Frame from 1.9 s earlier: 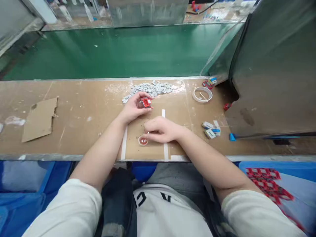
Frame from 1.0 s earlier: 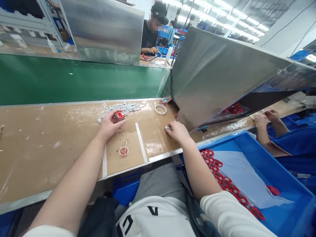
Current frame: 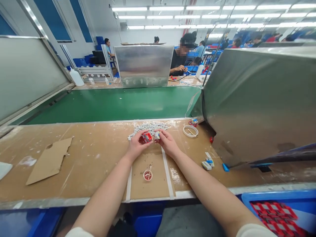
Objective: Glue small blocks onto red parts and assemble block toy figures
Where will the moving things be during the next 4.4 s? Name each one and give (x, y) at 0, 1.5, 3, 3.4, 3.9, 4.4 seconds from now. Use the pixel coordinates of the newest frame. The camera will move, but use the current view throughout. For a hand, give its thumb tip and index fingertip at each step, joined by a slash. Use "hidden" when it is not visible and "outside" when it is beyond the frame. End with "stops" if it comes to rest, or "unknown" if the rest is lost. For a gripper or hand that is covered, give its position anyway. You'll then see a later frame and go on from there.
red toy body: (146, 138) (147, 143) (152, 153) stops
gray and blue toy head block: (157, 136) (157, 138) (157, 145) stops
left hand: (153, 142)/(149, 132) (144, 132)/(146, 139) (156, 159)/(149, 151) stops
right hand: (159, 133)/(154, 133) (149, 141)/(147, 136) (151, 157)/(159, 152) stops

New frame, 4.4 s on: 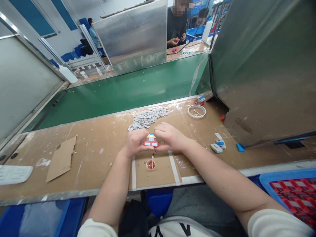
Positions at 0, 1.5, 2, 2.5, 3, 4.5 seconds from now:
red toy body: (151, 144) (149, 135) (147, 137) (147, 140) stops
gray and blue toy head block: (151, 137) (149, 130) (147, 130) (147, 133) stops
left hand: (155, 150)/(147, 141) (155, 141)/(151, 125) (147, 143)/(146, 128) (144, 145)/(145, 132) (147, 153)/(144, 136) (152, 148)/(147, 134)
right hand: (150, 147)/(158, 141) (151, 135)/(149, 126) (147, 140)/(150, 125) (148, 142)/(145, 127) (146, 148)/(145, 129) (147, 146)/(142, 127)

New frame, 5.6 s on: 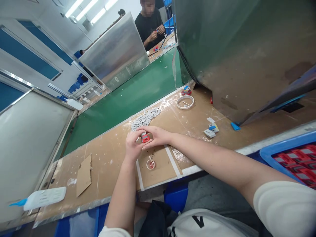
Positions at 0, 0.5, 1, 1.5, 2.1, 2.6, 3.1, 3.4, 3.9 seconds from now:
red toy body: (146, 139) (145, 139) (140, 134) (138, 130) (138, 131) (141, 128) (149, 100) (148, 97) (151, 82)
gray and blue toy head block: (144, 135) (143, 135) (139, 131) (136, 124) (137, 126) (140, 123) (147, 97) (147, 95) (150, 80)
left hand: (151, 139)/(146, 133) (152, 140)/(146, 133) (148, 136)/(141, 127) (142, 135)/(133, 121) (142, 136)/(134, 123) (134, 133)/(130, 122) (145, 133)/(138, 123) (148, 133)/(142, 124) (149, 133)/(149, 132)
right hand: (143, 151)/(136, 131) (142, 151)/(135, 131) (141, 142)/(134, 126) (142, 130)/(137, 129) (141, 130)/(141, 130) (141, 127)/(144, 126) (148, 100)/(150, 99) (148, 99)/(149, 97) (141, 104)/(144, 103)

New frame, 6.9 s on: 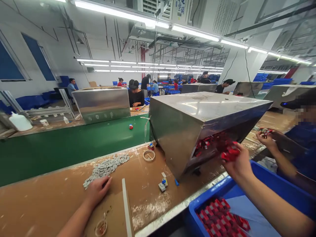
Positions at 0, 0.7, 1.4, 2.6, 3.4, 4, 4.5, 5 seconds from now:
thin glue applicator stick: (104, 221) (104, 221) (104, 222) (104, 216) (109, 192) (108, 192) (110, 192) (105, 183)
red toy body: hidden hidden (95, 187) (98, 191) (102, 195) (103, 195) (102, 194) (96, 187)
bunch of red toy parts: (231, 153) (135, 175) (140, 174) stops
left hand: (112, 177)/(107, 186) (113, 182)/(108, 188) (99, 190)/(100, 180) (101, 199)/(101, 186) (109, 201)/(104, 191) (109, 202)/(105, 192) (109, 199)/(104, 190) (103, 192)/(99, 183)
right hand: (241, 140)/(229, 145) (134, 185)/(130, 175) (101, 218)/(116, 211) (105, 216)/(118, 208) (112, 185)/(122, 189) (110, 188)/(121, 191) (113, 183)/(125, 188) (108, 185)/(112, 190)

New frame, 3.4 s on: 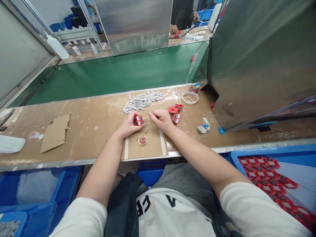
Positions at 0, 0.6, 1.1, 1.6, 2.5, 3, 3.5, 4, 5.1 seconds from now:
thin glue applicator stick: (147, 118) (146, 119) (149, 118) (141, 112) (145, 137) stops
red toy body: (139, 120) (139, 120) (138, 119) (133, 113) (134, 116) stops
left hand: (145, 126)/(140, 118) (145, 126)/(140, 119) (145, 125)/(140, 117) (140, 118)/(135, 111) (142, 121)/(139, 112) (143, 123)/(141, 112) (145, 124)/(142, 113) (137, 118)/(139, 114) (137, 121)/(138, 113)
right hand: (149, 113)/(159, 120) (146, 116)/(157, 121) (151, 111)/(162, 119) (143, 114)/(147, 119) (141, 114)/(140, 112) (141, 115)/(137, 115) (142, 116)/(141, 119) (139, 118)/(142, 122) (138, 118)/(141, 122)

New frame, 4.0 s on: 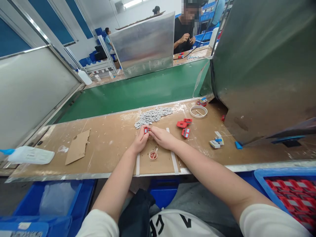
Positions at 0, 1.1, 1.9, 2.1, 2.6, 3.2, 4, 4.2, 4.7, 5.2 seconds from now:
red toy body: (147, 130) (147, 130) (147, 130) (147, 131) (146, 129) (146, 130) (147, 130) (143, 128) (138, 126) (147, 129)
left hand: (148, 133)/(149, 129) (147, 136)/(149, 128) (147, 134)/(148, 128) (148, 135)/(149, 128) (146, 133)/(148, 127) (148, 132)/(147, 128) (149, 135)/(148, 128) (146, 133)/(144, 125) (141, 131)/(140, 124) (153, 135)/(150, 125)
right hand: (149, 133)/(152, 136) (149, 133)/(151, 136) (148, 132)/(151, 136) (149, 132)/(153, 136) (148, 131)/(152, 135) (148, 133)/(153, 137) (149, 134)/(153, 135) (149, 132)/(154, 134) (152, 152)/(160, 154) (153, 154)/(159, 156)

